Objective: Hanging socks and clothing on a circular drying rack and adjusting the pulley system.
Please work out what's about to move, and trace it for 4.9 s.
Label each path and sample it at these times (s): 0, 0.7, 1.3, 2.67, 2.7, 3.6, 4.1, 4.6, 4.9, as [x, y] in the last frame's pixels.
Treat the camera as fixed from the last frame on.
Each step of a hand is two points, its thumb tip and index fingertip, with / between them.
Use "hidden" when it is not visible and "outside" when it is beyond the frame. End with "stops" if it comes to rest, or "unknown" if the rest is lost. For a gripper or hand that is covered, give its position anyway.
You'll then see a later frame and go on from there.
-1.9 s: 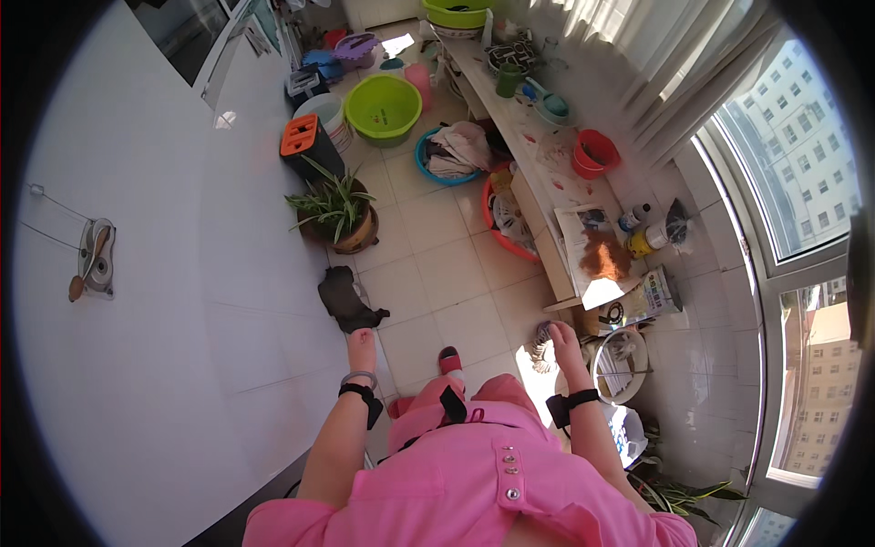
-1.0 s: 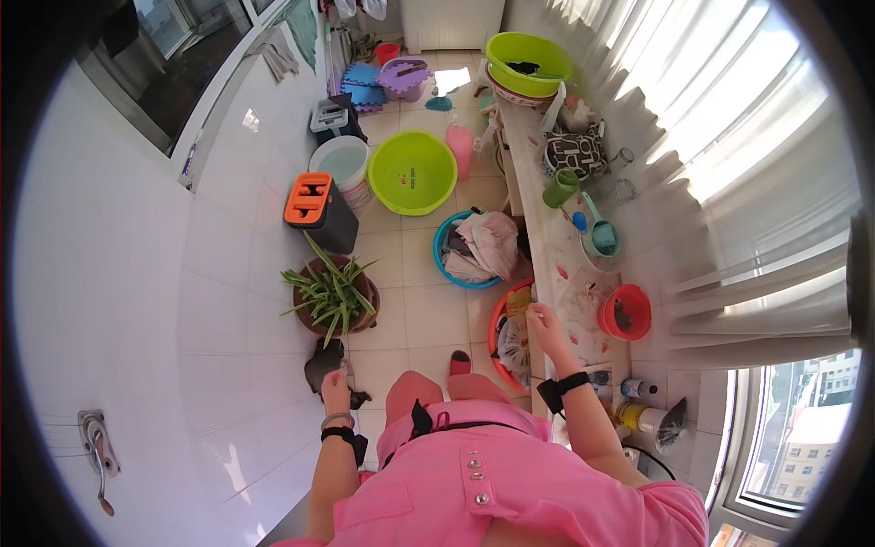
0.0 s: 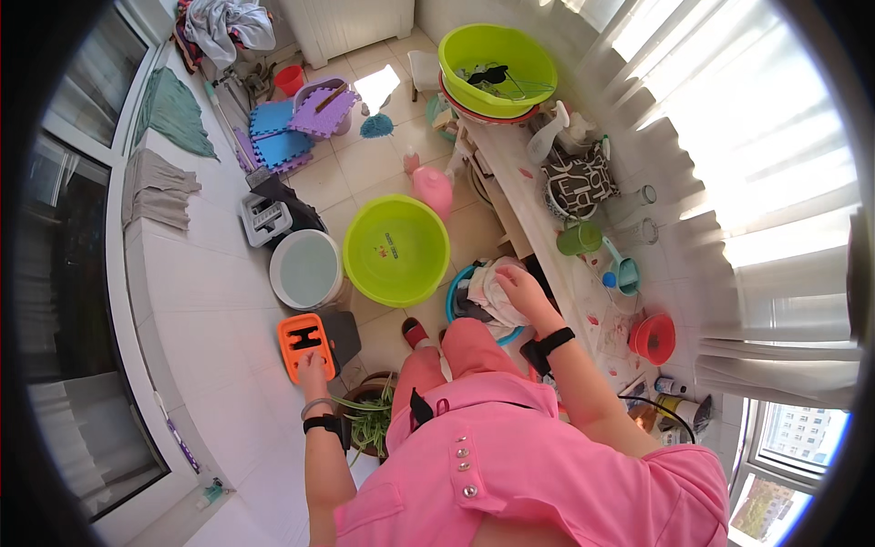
bunch of black socks: [489, 75] [489, 75] [480, 85] [402, 116] [401, 118] [391, 165] [429, 216] [550, 327] [596, 437]
gray and blue socks: [468, 75] [468, 75] [468, 75] [460, 102] [460, 100] [417, 165] [452, 232] [560, 331] [598, 443]
left hand: [317, 352]/[319, 350] [319, 259]/[321, 259] [412, 145]/[411, 147] [405, 113]/[401, 120] [403, 115]/[399, 122] [410, 165]/[408, 165] [449, 222]/[448, 221] [570, 323]/[577, 319] [613, 437]/[610, 435]
right hand: [500, 279]/[500, 273] [507, 178]/[511, 169] [492, 86]/[484, 78] [462, 98]/[461, 99] [461, 94]/[461, 96] [416, 153]/[414, 153] [462, 223]/[463, 230] [592, 386]/[596, 374] [607, 458]/[611, 450]

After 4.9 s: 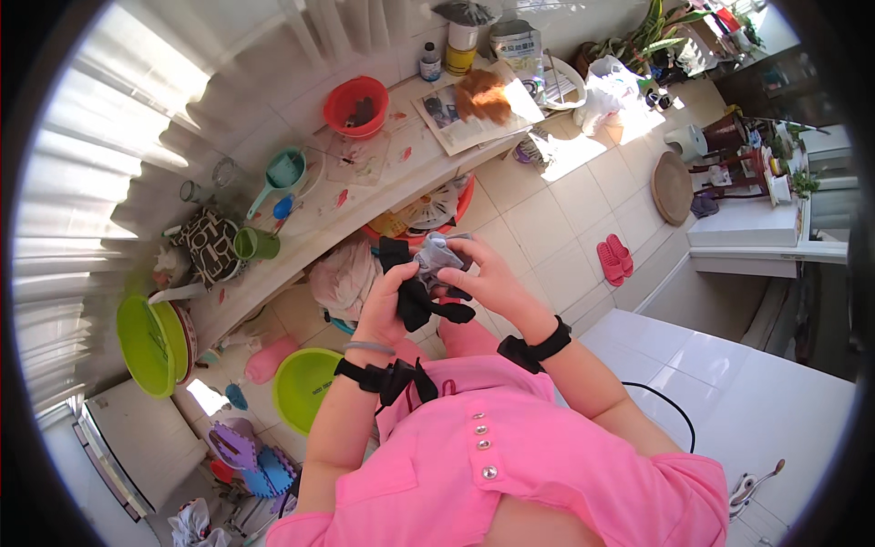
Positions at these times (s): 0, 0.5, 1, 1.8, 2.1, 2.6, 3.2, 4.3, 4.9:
bunch of black socks: [413, 290] [550, 211] [650, 170] [734, 264] [744, 295] [738, 330] [728, 341] [606, 346] [595, 361]
gray and blue socks: [437, 258] [664, 232] [653, 199] [719, 300] [710, 342] [732, 337] [702, 348] [600, 314] hidden
metal crank handle: [759, 481] [759, 481] [759, 481] [759, 481] [759, 481] [759, 481] [759, 481] [745, 478] [732, 482]
left hand: [411, 266]/[419, 254] [562, 199]/[564, 191] [658, 161]/[658, 161] [746, 260]/[740, 270] [750, 291]/[747, 306] [738, 322]/[730, 338] [742, 332]/[736, 361] [748, 459]/[752, 458] [729, 546]/outside
right hand: [446, 270]/[444, 245] [688, 230]/[684, 223] [671, 196]/[662, 192] [728, 309]/[727, 310] [719, 350]/[714, 353] [740, 331]/[734, 335] [715, 348]/[707, 354] [606, 355]/[587, 358] [592, 364]/[575, 372]

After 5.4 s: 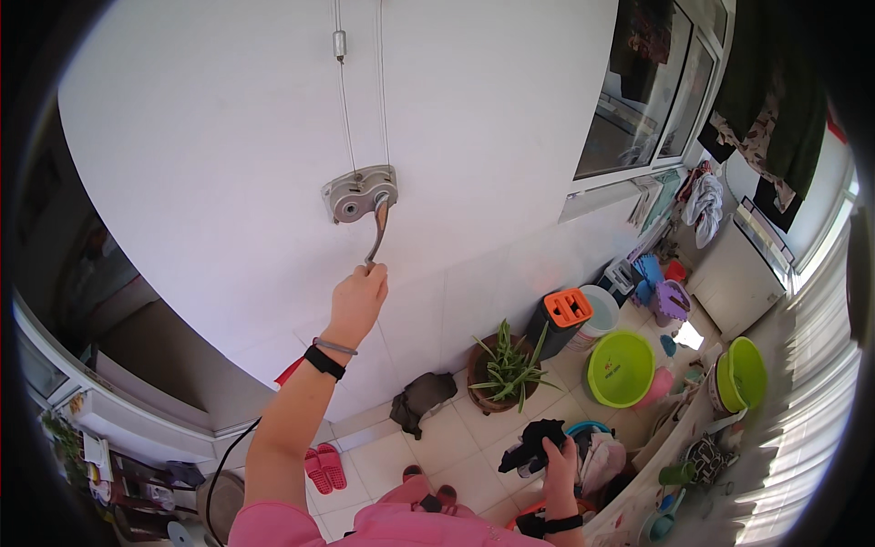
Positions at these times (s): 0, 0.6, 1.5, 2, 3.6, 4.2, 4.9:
bunch of black socks: [536, 442] [501, 418] [526, 382] [517, 385] [541, 396] [528, 419] [560, 348]
metal crank handle: [379, 235] [362, 188] [354, 218] [374, 177] [352, 189] [385, 130] [383, 134]
left hand: [382, 276]/[379, 272] [340, 182]/[337, 174] [339, 246]/[335, 236] [361, 150]/[353, 143] [327, 194]/[321, 187] [471, 102]/[460, 99] [391, 223]/[380, 191]
right hand: [547, 438]/[552, 431] [512, 412]/[520, 405] [533, 382]/[538, 370] [524, 383]/[530, 370] [542, 396]/[550, 379] [535, 417]/[547, 397] [587, 370]/[606, 329]

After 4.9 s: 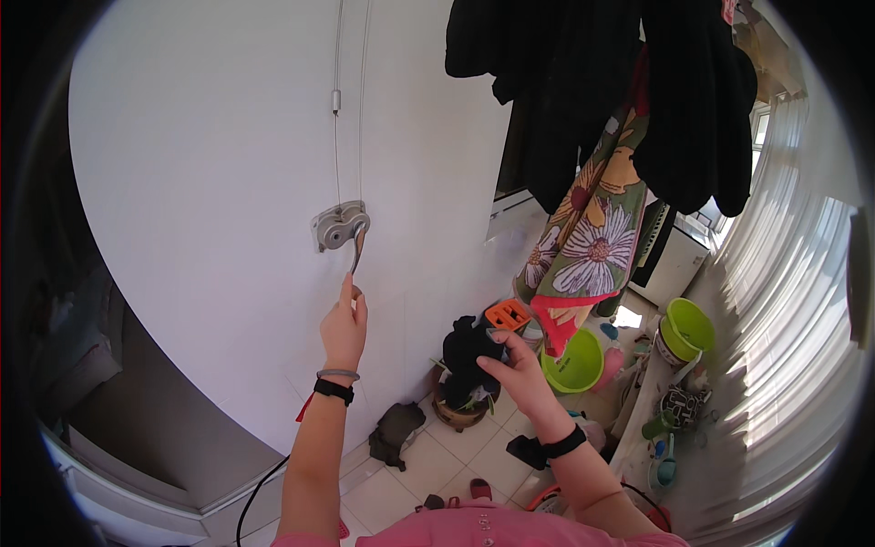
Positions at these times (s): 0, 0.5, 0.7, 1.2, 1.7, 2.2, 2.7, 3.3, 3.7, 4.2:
bunch of black socks: [468, 354] [422, 354] [440, 353] [508, 363] [672, 161] [670, 83] [636, 88] [591, 131] [598, 152] [567, 47]
gray and blue socks: hidden [435, 333] [463, 329] [532, 319] [654, 21] outside outside [599, 60] [604, 58] outside
left hand: [367, 302]/[357, 283] [448, 376]/[420, 301] [467, 372]/[423, 278] [548, 357]/[539, 321] [702, 90]/[685, 104] [704, 41]/[686, 37] [684, 66]/[655, 41] [634, 121]/[588, 102] [666, 158]/[619, 121] [612, 15]/outside
right hand: [482, 361]/[488, 342] [433, 363]/[435, 307] [462, 360]/[456, 321] [579, 347]/[576, 306] [734, 34]/[716, 30] outside outside outside outside outside

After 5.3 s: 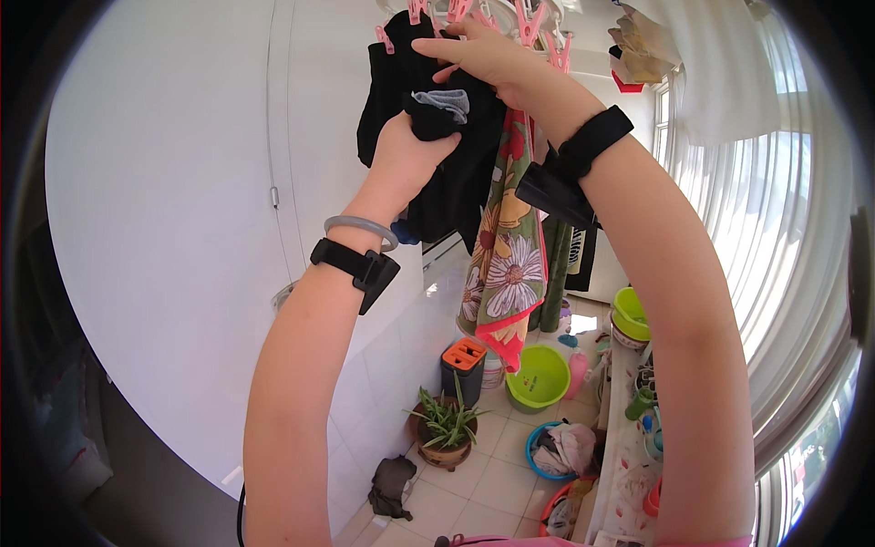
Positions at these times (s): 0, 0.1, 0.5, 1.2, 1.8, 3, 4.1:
bunch of black socks: [444, 150] [452, 156] [449, 163] [409, 302] [307, 517] [278, 473] [439, 209]
gray and blue socks: [442, 103] [450, 110] [413, 90] [394, 257] [282, 508] [235, 461] [393, 169]
metal crank handle: hidden hidden hidden [305, 357] [320, 340] [304, 294] [294, 301]
white circular hanger with pink clips: [479, 14] [495, 11] [500, 20] [477, 65] [473, 44] [473, 44] [497, 74]
left hand: [465, 136]/[440, 125] [468, 143]/[441, 131] [455, 131]/[455, 108] [415, 297]/[407, 273] [308, 514]/[299, 502] [266, 470]/[261, 456] [423, 194]/[441, 186]
right hand: [423, 46]/[432, 45] [429, 48]/[436, 42] [465, 94]/[459, 96] [450, 72]/[444, 77] [319, 363]/[322, 367] [293, 334]/[299, 317] [459, 94]/[447, 112]

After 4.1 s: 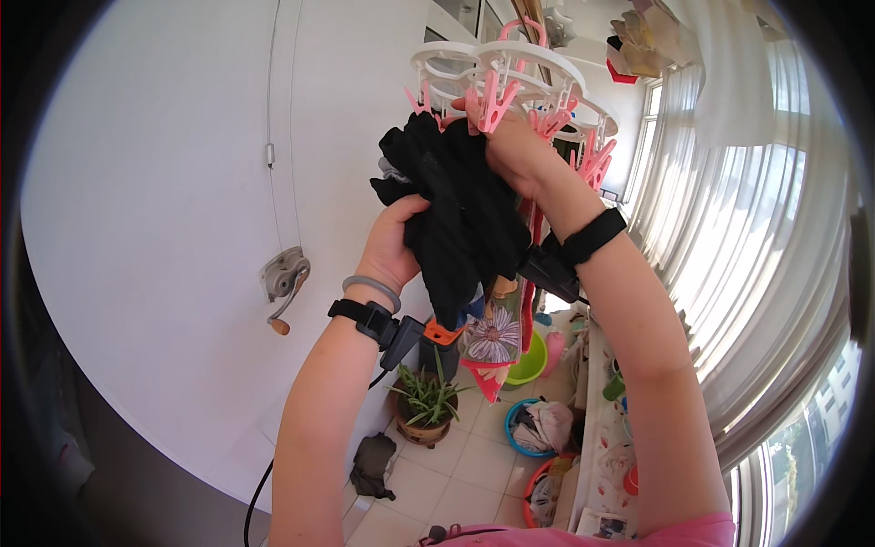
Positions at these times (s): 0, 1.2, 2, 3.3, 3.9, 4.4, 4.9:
bunch of black socks: [437, 212] [451, 261] [372, 224] [463, 233] [456, 232] [461, 255] [448, 259]
gray and blue socks: [391, 168] [448, 239] hidden [417, 206] [438, 235] [458, 262] [433, 263]
white circular hanger with pink clips: [513, 79] [536, 93] [495, 81] [531, 77] [537, 77] [541, 84] [545, 88]
left hand: [423, 196]/[440, 187] [458, 268]/[444, 247] [359, 233]/[371, 217] [454, 231]/[468, 218] [466, 256]/[453, 235] [459, 276]/[442, 245] [444, 286]/[418, 243]
right hand: [468, 94]/[450, 109] [442, 119]/[451, 132] [450, 127]/[461, 126] [463, 125]/[451, 148] [464, 120]/[474, 147] [426, 143]/[447, 160] [440, 136]/[440, 147]

